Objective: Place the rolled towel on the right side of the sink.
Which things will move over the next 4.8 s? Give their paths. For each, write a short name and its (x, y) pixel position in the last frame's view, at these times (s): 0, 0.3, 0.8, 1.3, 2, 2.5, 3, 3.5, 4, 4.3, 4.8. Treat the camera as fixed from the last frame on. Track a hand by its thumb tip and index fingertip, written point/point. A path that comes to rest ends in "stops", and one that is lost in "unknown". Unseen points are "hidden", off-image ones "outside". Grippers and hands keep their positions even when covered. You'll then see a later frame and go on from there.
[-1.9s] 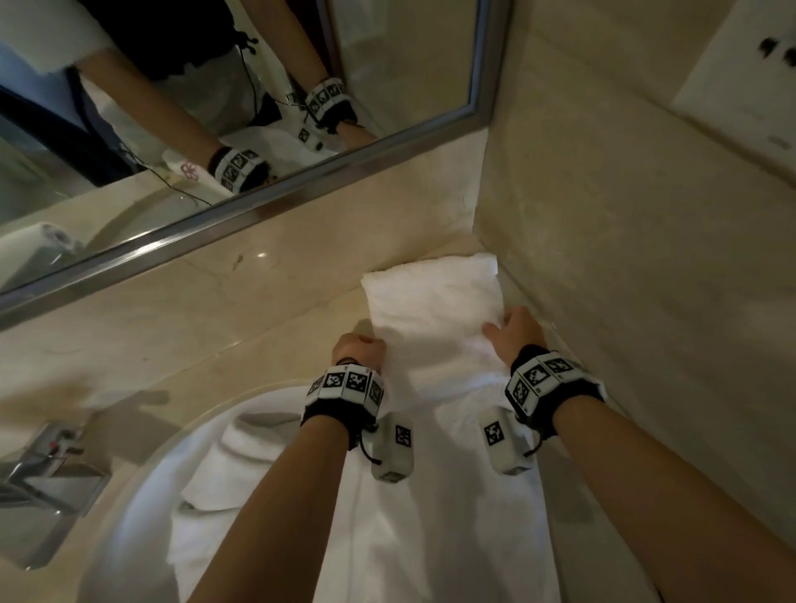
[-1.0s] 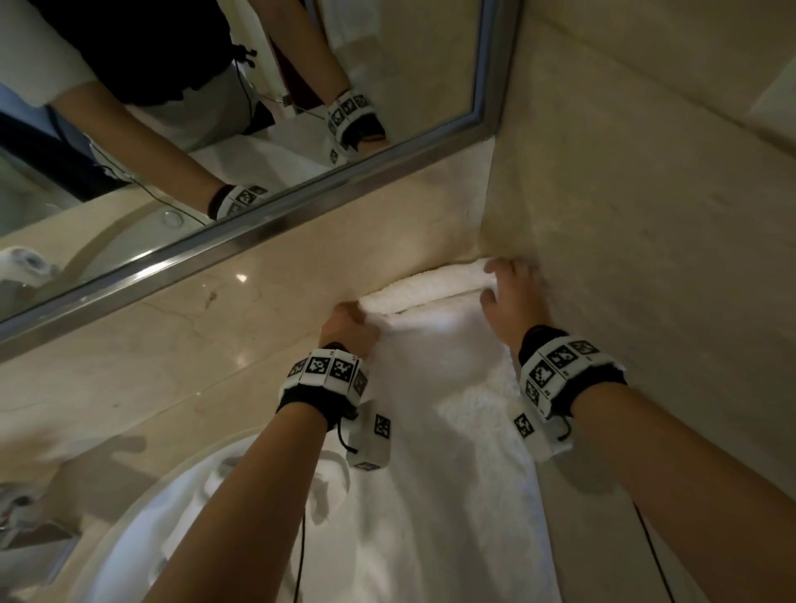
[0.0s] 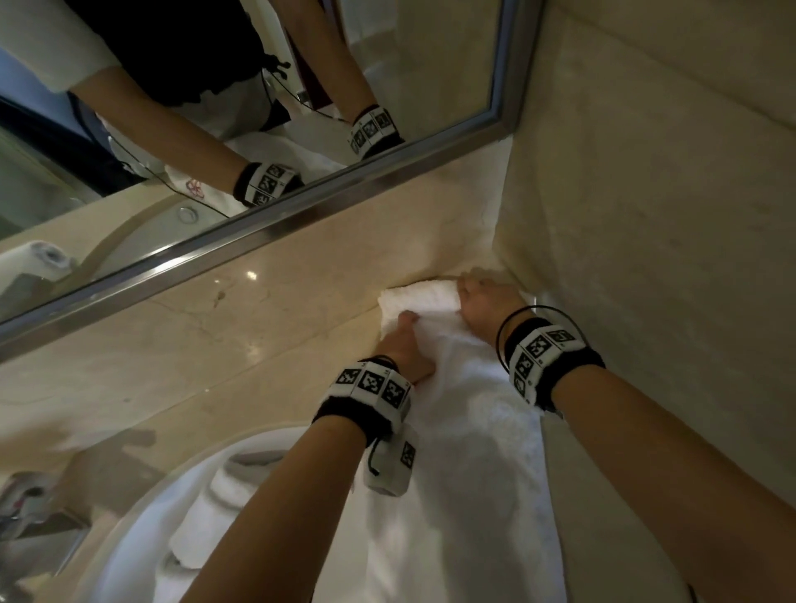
white towel with red logo: (463, 429) (459, 427) (458, 422) (461, 426) (461, 449) (473, 467) (467, 469) (466, 473) (466, 489) (468, 500) (471, 527)
left hand: (438, 353)/(413, 315) (413, 297)/(420, 268) (416, 293)/(428, 259) (407, 312)/(417, 273) (423, 338)/(407, 326) (408, 331)/(407, 307) (394, 338)/(400, 325) (378, 342)/(390, 321) (382, 364)/(395, 334) (390, 369)/(399, 347) (385, 389)/(387, 387)
right hand: (471, 303)/(461, 272) (491, 329)/(466, 281) (500, 284)/(487, 256) (505, 314)/(492, 274) (491, 325)/(474, 291) (507, 349)/(483, 326) (515, 337)/(534, 322) (522, 358)/(532, 342) (522, 371)/(525, 343) (511, 392)/(509, 364) (514, 407)/(513, 390)

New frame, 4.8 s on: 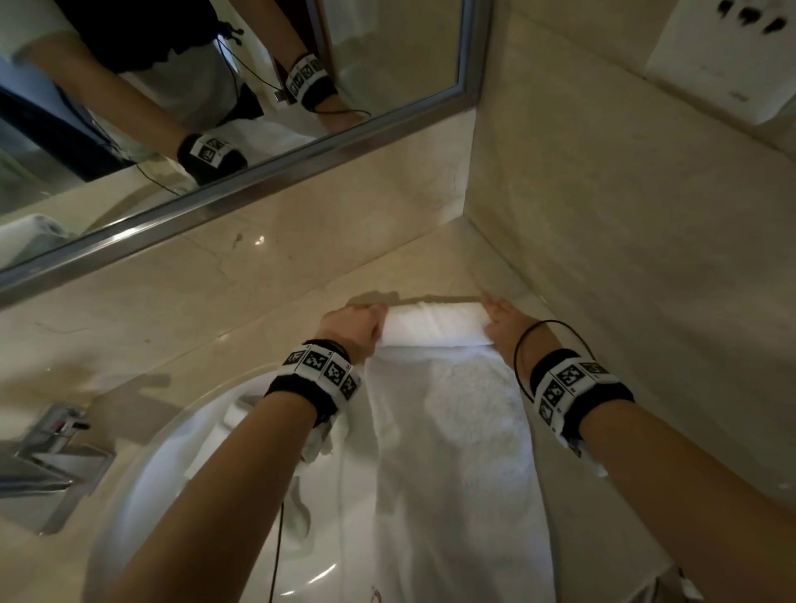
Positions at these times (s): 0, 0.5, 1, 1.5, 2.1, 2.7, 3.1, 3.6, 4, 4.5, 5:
white towel with red logo: (453, 429) (457, 450) (456, 469) (458, 471) (467, 460) (468, 473) (469, 476) (464, 481) (464, 495) (464, 503) (464, 520)
left hand: (378, 320)/(379, 322) (381, 341)/(386, 324) (383, 359)/(386, 327) (397, 356)/(394, 341) (411, 348)/(410, 335) (404, 341)/(401, 336) (395, 346)/(385, 349) (385, 362)/(382, 364) (376, 371)/(376, 345) (405, 415)/(434, 365) (417, 446)/(426, 392)
right hand: (485, 333)/(484, 324) (487, 337)/(487, 319) (493, 351)/(493, 339) (499, 357)/(495, 324) (555, 379)/(525, 364) (513, 356)/(506, 327) (501, 373)/(500, 338) (504, 377)/(494, 347) (501, 394)/(486, 356) (502, 419)/(493, 377) (504, 443)/(496, 392)

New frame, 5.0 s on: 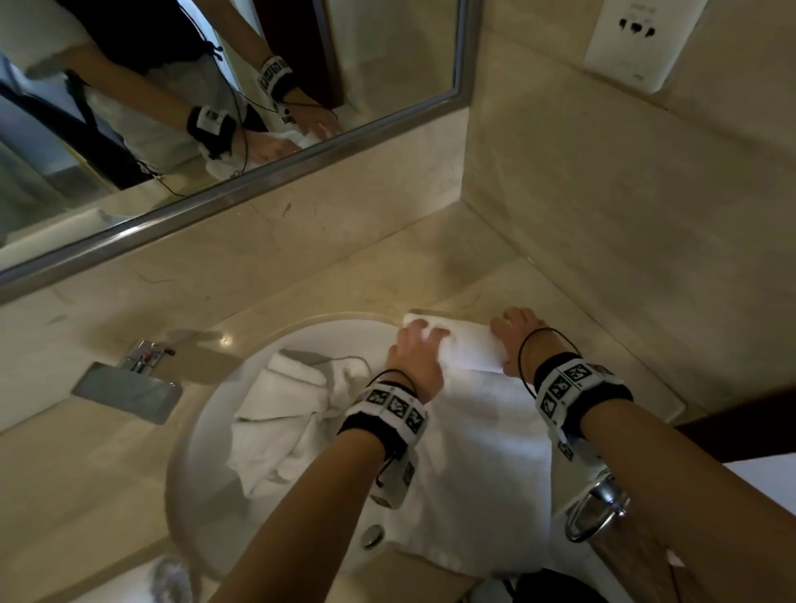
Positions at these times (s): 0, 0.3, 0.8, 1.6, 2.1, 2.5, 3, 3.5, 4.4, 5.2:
white towel with red logo: (475, 423) (471, 418) (482, 380) (487, 370) (486, 372) (479, 383) (487, 368) (493, 364) (494, 377) (511, 356)
left hand: (435, 365)/(440, 325) (425, 353)/(399, 324) (437, 317)/(433, 316) (451, 322)/(473, 289) (444, 327)/(456, 299) (448, 324)/(433, 306) (442, 322)/(434, 318) (440, 331)/(433, 316) (443, 336)/(446, 313) (451, 318)/(445, 293)
right hand: (504, 362)/(495, 326) (505, 369)/(508, 333) (520, 333)/(529, 301) (527, 336)/(531, 301) (517, 326)/(520, 305) (510, 364)/(517, 318) (520, 342)/(503, 299) (529, 349)/(509, 298) (548, 370)/(503, 325) (546, 356)/(571, 329)

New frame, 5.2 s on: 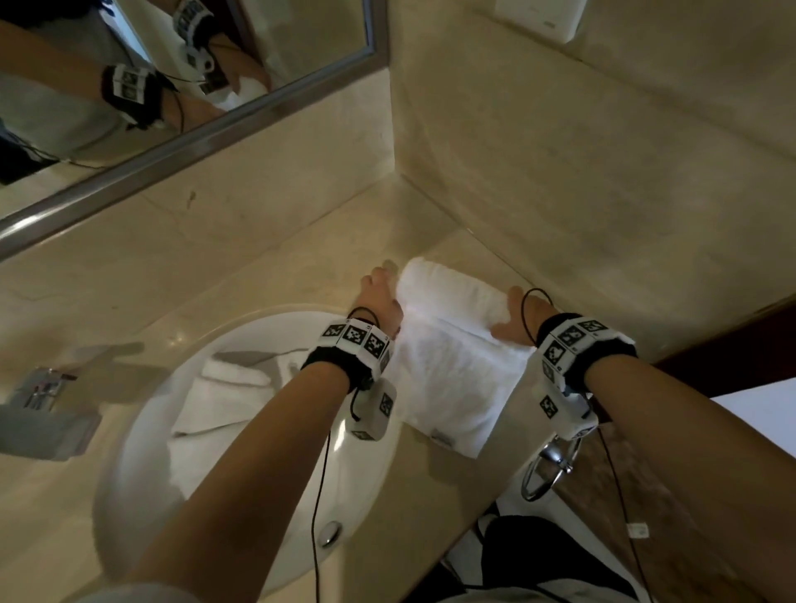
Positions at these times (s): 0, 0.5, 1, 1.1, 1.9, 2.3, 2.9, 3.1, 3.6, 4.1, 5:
white towel with red logo: (455, 333) (469, 304) (454, 307) (448, 307) (452, 321) (435, 324) (415, 322) (400, 321) (400, 329) (443, 333) (447, 347)
left hand: (390, 302)/(383, 275) (440, 362)/(459, 329) (418, 359)/(414, 304) (413, 338)/(411, 296) (423, 309)/(441, 279) (410, 298)/(406, 291) (389, 374)/(385, 329) (376, 334)/(377, 331) (390, 303)/(383, 309) (435, 385)/(423, 305) (403, 354)/(388, 332)
right hand: (489, 329)/(513, 299) (486, 298)/(519, 270) (484, 319)/(481, 279) (481, 335)/(468, 285) (468, 340)/(483, 306) (436, 359)/(463, 317) (412, 348)/(450, 298) (393, 354)/(422, 290) (409, 359)/(417, 286) (472, 334)/(463, 307) (470, 346)/(469, 317)

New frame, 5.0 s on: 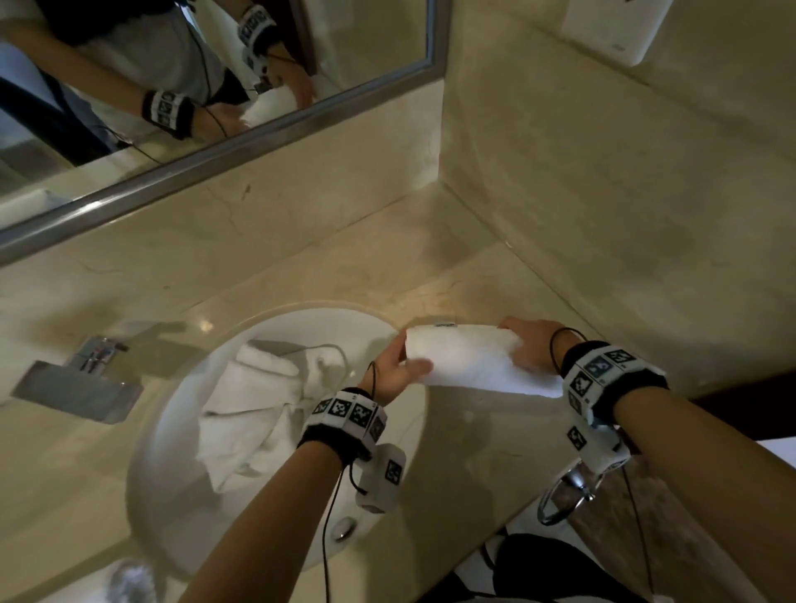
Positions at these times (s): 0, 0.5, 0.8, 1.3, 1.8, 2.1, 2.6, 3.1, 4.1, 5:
white towel with red logo: (476, 358) (476, 356) (485, 356) (488, 362) (492, 370) (493, 371) (492, 375) (486, 369) (489, 376) (485, 380)
left hand: (432, 359)/(418, 337) (412, 329)/(410, 335) (426, 347)/(404, 354) (418, 359)/(417, 371) (421, 352)/(413, 355) (432, 377)/(424, 383) (426, 398)/(421, 401) (431, 400)/(421, 399) (416, 334)/(416, 364) (412, 351)/(412, 347)
right hand: (500, 359)/(500, 330) (509, 347)/(508, 312) (530, 332)/(546, 315) (546, 334)/(558, 328) (558, 358)/(557, 346) (565, 352)/(559, 347) (563, 351)/(563, 351) (560, 357)/(561, 351) (559, 355)/(568, 343) (564, 347)/(550, 337)

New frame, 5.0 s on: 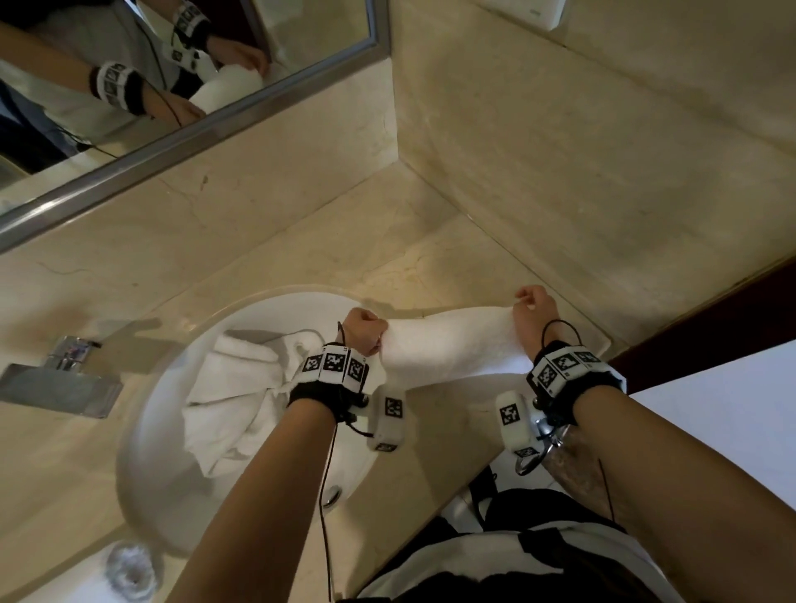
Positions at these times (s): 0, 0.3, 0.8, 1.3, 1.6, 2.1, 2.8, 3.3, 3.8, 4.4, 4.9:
white towel with red logo: (453, 346) (456, 345) (459, 349) (457, 354) (456, 354) (456, 348) (435, 337) (441, 340) stops
left hand: (382, 325)/(381, 321) (416, 380)/(412, 326) (409, 370)/(402, 336) (403, 394)/(392, 335) (402, 382)/(393, 337) (401, 370)/(398, 339) (372, 340)/(374, 333) (384, 317)/(377, 345) (390, 319)/(378, 320) (386, 312)/(381, 322) (374, 325)/(385, 328)
right hand: (522, 307)/(510, 300) (516, 304)/(509, 313) (515, 308)/(510, 324) (518, 343)/(507, 318) (507, 341)/(510, 319) (505, 321)/(521, 307) (432, 358)/(428, 308) stops

